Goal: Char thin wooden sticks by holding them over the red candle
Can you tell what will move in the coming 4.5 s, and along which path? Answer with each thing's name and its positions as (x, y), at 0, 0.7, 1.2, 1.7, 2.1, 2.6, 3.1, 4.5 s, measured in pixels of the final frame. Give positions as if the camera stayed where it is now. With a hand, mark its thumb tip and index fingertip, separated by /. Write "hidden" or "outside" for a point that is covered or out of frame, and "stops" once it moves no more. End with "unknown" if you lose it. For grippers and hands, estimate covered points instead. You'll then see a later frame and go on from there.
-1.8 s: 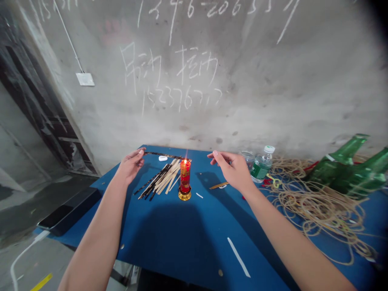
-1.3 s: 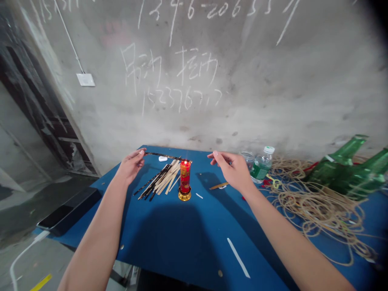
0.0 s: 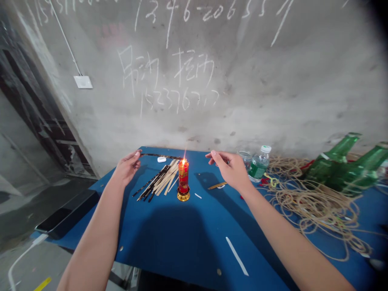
thin charred wooden stick: (164, 157) (171, 159) (180, 159) (183, 160) (182, 160) (178, 159) (176, 158) (171, 157)
left hand: (141, 154)/(141, 152) (146, 154)/(147, 152) (154, 154)/(155, 155) (157, 155)/(157, 156) (155, 154)/(155, 154) (151, 153)/(152, 152) (149, 154)/(150, 152) (146, 154)/(147, 152)
right hand: (213, 152)/(207, 159) (214, 151)/(208, 158) (240, 137)/(231, 142) stops

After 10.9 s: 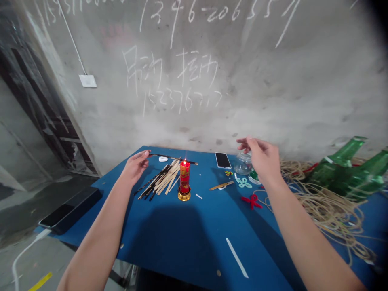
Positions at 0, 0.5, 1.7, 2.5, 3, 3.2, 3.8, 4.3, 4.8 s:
thin charred wooden stick: (173, 158) (176, 159) (181, 159) (183, 160) (186, 160) (186, 160) (189, 162) (186, 157) (177, 152)
left hand: (149, 153)/(150, 152) (152, 154)/(152, 152) (156, 154)/(156, 152) (157, 155)/(158, 153) (160, 154)/(161, 153) (161, 154)/(161, 153) (163, 154)/(163, 153) (160, 153)/(160, 155) (151, 151)/(152, 151)

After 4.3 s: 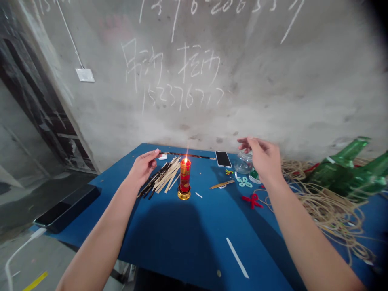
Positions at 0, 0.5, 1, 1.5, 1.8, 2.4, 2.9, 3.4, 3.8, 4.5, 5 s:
thin charred wooden stick: (187, 155) (177, 150) (166, 151) (165, 152) (165, 153) (166, 155) (166, 155) (166, 155) (166, 155) (165, 155) (180, 153)
left hand: (159, 150)/(160, 152) (151, 149)/(151, 148) (142, 150)/(143, 148) (140, 150)/(142, 149) (141, 150)/(142, 149) (142, 151)/(143, 150) (142, 151)/(143, 150) (142, 151)/(144, 150) (142, 151)/(143, 150) (142, 151)/(143, 150) (150, 150)/(149, 147)

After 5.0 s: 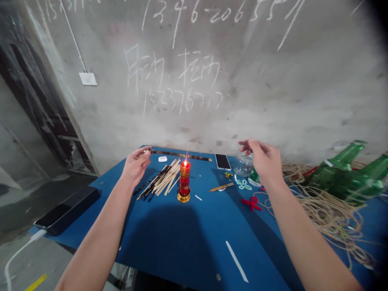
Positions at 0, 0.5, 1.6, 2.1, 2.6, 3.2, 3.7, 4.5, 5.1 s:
thin charred wooden stick: (180, 155) (203, 168) (202, 172) (207, 162) (208, 164) (208, 165) (208, 165) stops
left hand: (151, 152)/(150, 149) (167, 156)/(166, 155) (176, 172)/(173, 164) (156, 152)/(159, 152) (158, 151)/(161, 154) stops
right hand: (250, 138)/(240, 144) (227, 159)/(224, 154) (205, 179)/(202, 176) (211, 168)/(209, 165) (212, 167)/(210, 166) (212, 168)/(210, 167) (212, 168)/(210, 167) (213, 164)/(210, 166) (213, 164)/(210, 166)

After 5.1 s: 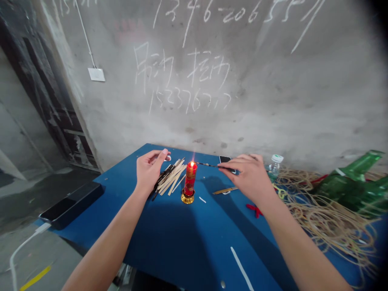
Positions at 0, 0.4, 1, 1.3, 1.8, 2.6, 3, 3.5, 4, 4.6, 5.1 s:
thin charred wooden stick: (214, 166) (215, 166) (214, 165) (216, 164) (210, 164) (200, 169) (198, 162) (199, 163) (201, 164) (200, 163) (194, 165)
left hand: (167, 151)/(169, 155) (167, 151)/(170, 155) (167, 151)/(169, 155) (167, 152)/(169, 155) (178, 162)/(179, 153) (176, 160)/(177, 159) (173, 156)/(174, 153) (175, 158)/(176, 156) (177, 161)/(178, 159) (176, 159)/(176, 157) (170, 156)/(170, 151)
right hand: (222, 166)/(218, 169) (224, 166)/(220, 168) (223, 166)/(220, 167) (220, 168)/(219, 167) (216, 171)/(213, 169) (215, 174)/(211, 180) (217, 168)/(214, 167) (217, 168)/(213, 168) (218, 169)/(215, 170) (216, 170)/(214, 169) (216, 168)/(213, 167)

